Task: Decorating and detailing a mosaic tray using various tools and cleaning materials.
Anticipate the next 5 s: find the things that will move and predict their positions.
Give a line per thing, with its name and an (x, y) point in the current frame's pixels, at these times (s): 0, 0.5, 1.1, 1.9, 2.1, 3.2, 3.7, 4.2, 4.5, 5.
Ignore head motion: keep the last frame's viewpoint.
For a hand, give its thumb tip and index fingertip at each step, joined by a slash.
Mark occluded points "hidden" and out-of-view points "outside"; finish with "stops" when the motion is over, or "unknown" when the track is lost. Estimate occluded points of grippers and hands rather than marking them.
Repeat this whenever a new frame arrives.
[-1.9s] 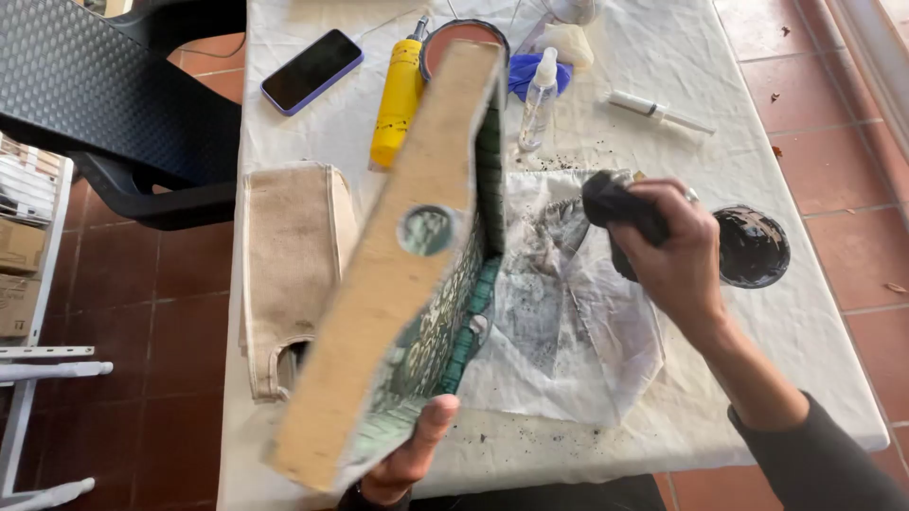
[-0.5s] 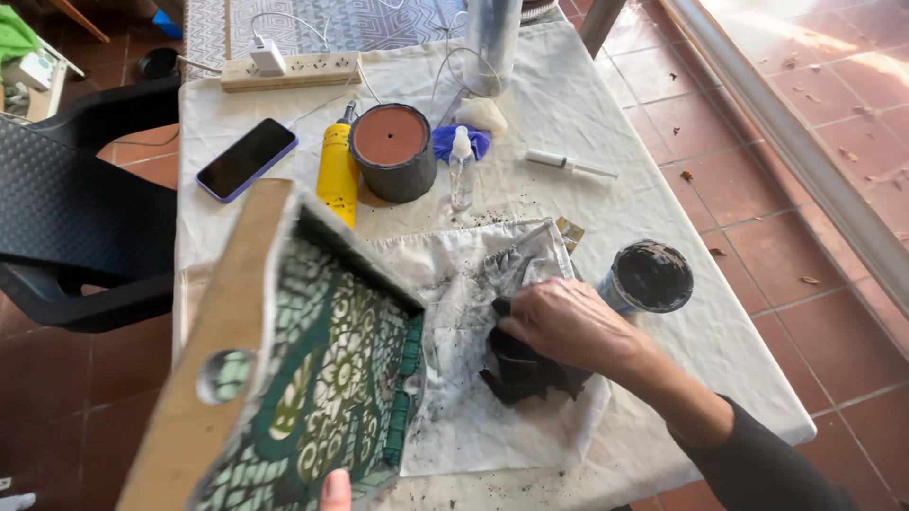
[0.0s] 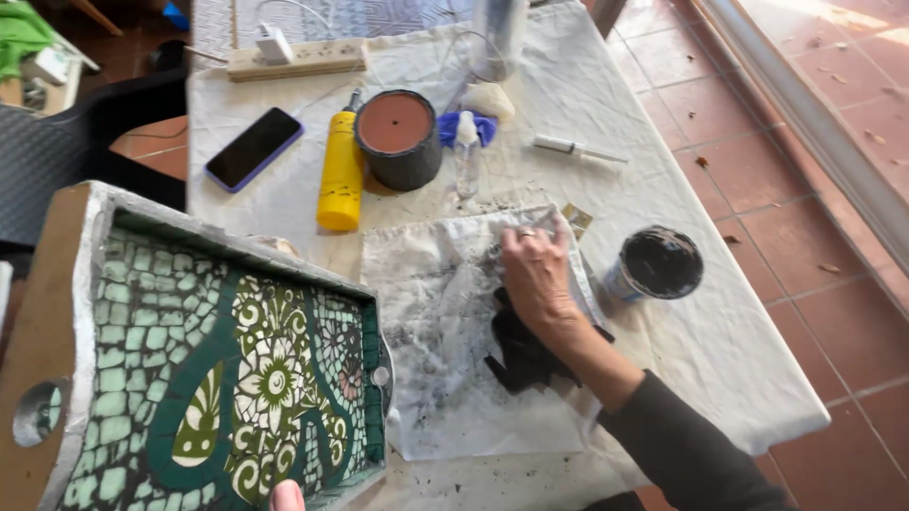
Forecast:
wooden mosaic tray: hidden (305, 352) (379, 340) (353, 342) (355, 341) (348, 341) (331, 341) (349, 343) (336, 343) (315, 348)
small metal scraping tool: hidden hidden hidden (437, 390) (431, 377) (431, 394) (427, 407) (419, 385) (425, 406) (423, 416)
right hand: (505, 249)/(506, 240) (564, 302)/(563, 267) (574, 281)/(570, 249) (473, 394)/(457, 372) (455, 385)/(444, 367) (451, 407)/(438, 393) (437, 414)/(425, 401) (431, 399)/(424, 386) (437, 426)/(424, 415) (438, 430)/(426, 424)

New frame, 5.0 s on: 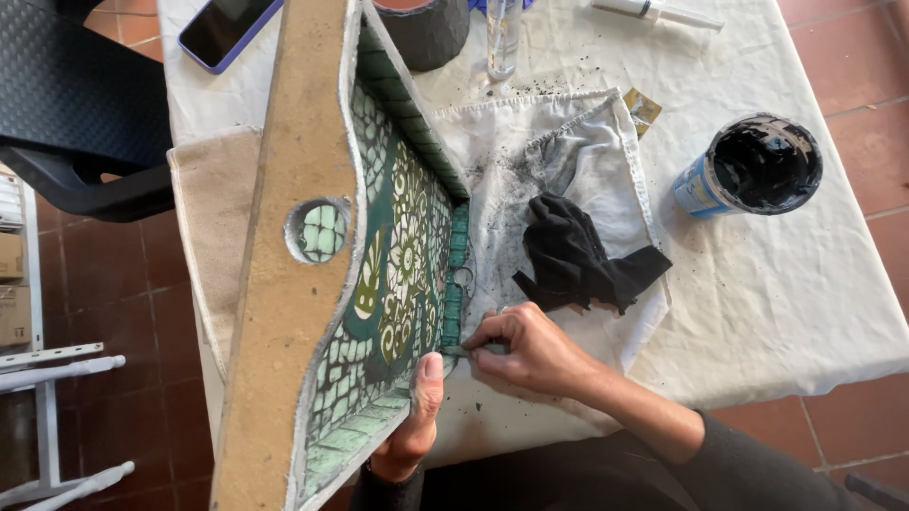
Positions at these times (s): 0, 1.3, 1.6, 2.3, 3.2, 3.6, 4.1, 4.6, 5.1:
wooden mosaic tray: (355, 263) (357, 251) (365, 250) (368, 261) (372, 261) (368, 257) (375, 255) (362, 251) (277, 236)
black rag: (582, 260) (534, 196) (475, 218) (466, 293) (464, 253) (461, 291) (464, 277) (466, 309) (561, 282)
small metal scraping tool: (476, 349) (582, 362) stops
left hand: (438, 364)/(424, 343) (433, 360)/(401, 350) (437, 356)/(418, 349) (442, 363)/(434, 361) (446, 365)/(440, 361) (443, 365)/(431, 357) (450, 362)/(442, 357) (436, 364)/(431, 359) (320, 372)/(209, 337)
right hand: (483, 360)/(470, 353) (537, 225)/(538, 210) (478, 257)/(467, 234) (470, 326)/(467, 323) (485, 282)/(486, 284) (474, 321)/(473, 314) (481, 323)/(467, 316) (485, 333)/(476, 331) (565, 249)/(544, 243)

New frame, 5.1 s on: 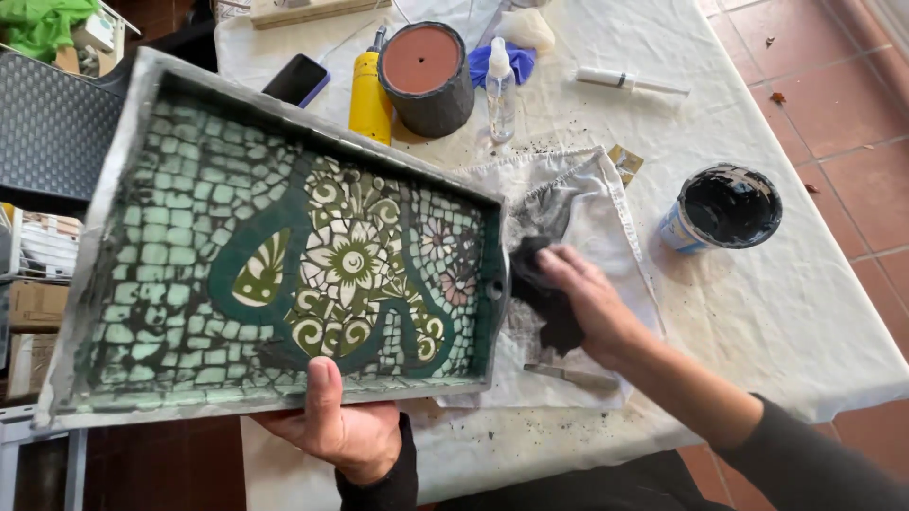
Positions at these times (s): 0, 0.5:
wooden mosaic tray: (291, 255) (373, 272)
left hand: (327, 372)/(233, 342) (255, 432)/(255, 338)
right hand: (546, 264)/(528, 260) (541, 210)/(528, 192)

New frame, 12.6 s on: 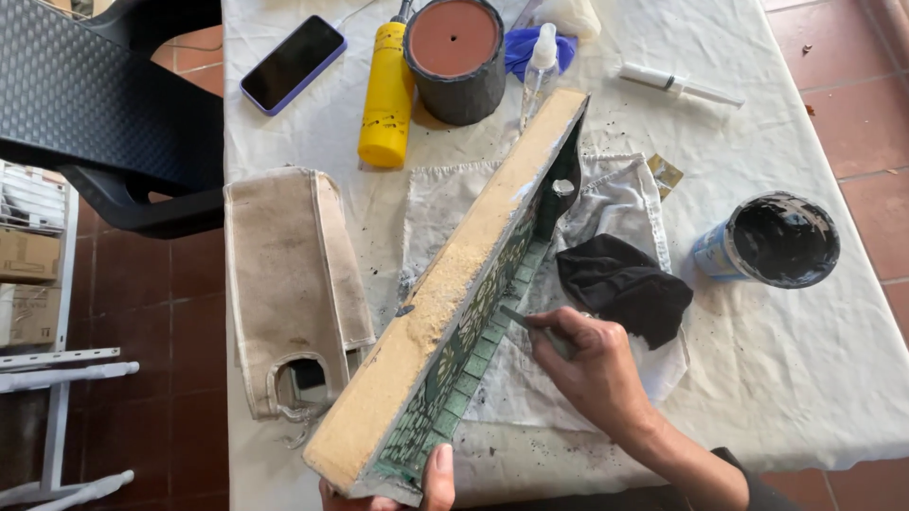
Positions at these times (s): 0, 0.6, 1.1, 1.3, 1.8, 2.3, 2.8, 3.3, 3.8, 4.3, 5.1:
wooden mosaic tray: (457, 305) (447, 287) (410, 275) (380, 267) (505, 312) (393, 286) (441, 277) (443, 280) (439, 277) (445, 269) (397, 253)
black rag: (622, 287) (622, 287) (622, 287) (622, 287) (631, 269) (621, 274) (515, 279) (520, 286) (509, 292) (503, 306) (650, 276)
small metal scraping tool: (537, 328) (519, 371) (569, 349) (608, 344) (606, 359) (604, 375) stops
left hand: (433, 460)/(366, 413) (436, 455)/(380, 412) (382, 417)/(328, 380) (363, 431)/(301, 383) (439, 429)/(439, 412) (383, 424)/(303, 375) (428, 422)/(366, 378) (425, 425)/(363, 376) (421, 421)/(355, 374) (422, 406)/(369, 384) (295, 375)/(281, 324)
right hand: (534, 347)/(525, 330) (520, 379)/(512, 361) (585, 365)/(575, 348) (600, 345)/(601, 323) (620, 312)/(632, 270) (623, 289)/(637, 275) (531, 297)/(515, 285) (529, 308)/(515, 297) (527, 314)/(501, 308) (516, 336)/(492, 331) (671, 299)/(660, 271)

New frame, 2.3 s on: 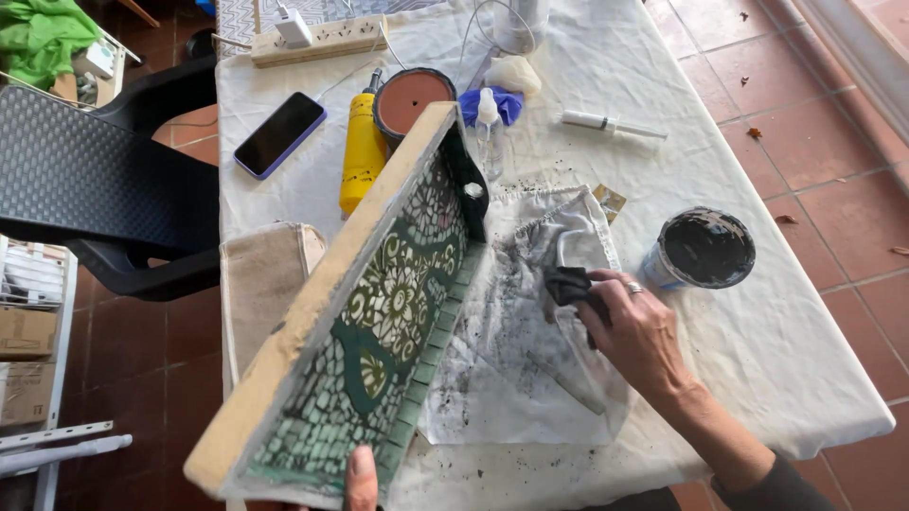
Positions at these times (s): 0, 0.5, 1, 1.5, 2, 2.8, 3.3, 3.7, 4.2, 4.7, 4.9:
wooden mosaic tray: (369, 312) (416, 303) (420, 306) (413, 302) (419, 295) (371, 282) (503, 305) (507, 314) (504, 324) stops
black rag: (571, 287) (476, 297) (482, 304) (475, 311) (471, 324) (607, 289) (674, 313) stops
small metal scraping tool: (571, 387) (571, 387) (571, 387) (571, 387) (571, 387) (571, 387) (579, 404) (586, 415) (546, 391) (506, 379) (502, 379)
left hand: (361, 439)/(286, 398) (407, 439)/(348, 400) (405, 443)/(345, 399) (398, 436)/(336, 396) (400, 422)/(349, 404) (278, 397)/(265, 352) (379, 330)/(388, 324) (395, 328)/(399, 302) (393, 338)/(378, 305) (399, 332)/(372, 300) (390, 329)/(373, 298)
right hand: (582, 302)/(592, 289) (497, 315)/(481, 304) (495, 324)/(481, 315) (494, 331)/(469, 326) (484, 351)/(461, 347) (622, 307)/(609, 283) (593, 409)/(587, 378) (612, 427)/(603, 415) (582, 416)/(552, 391) (544, 389)/(515, 376) (542, 388)/(512, 377)

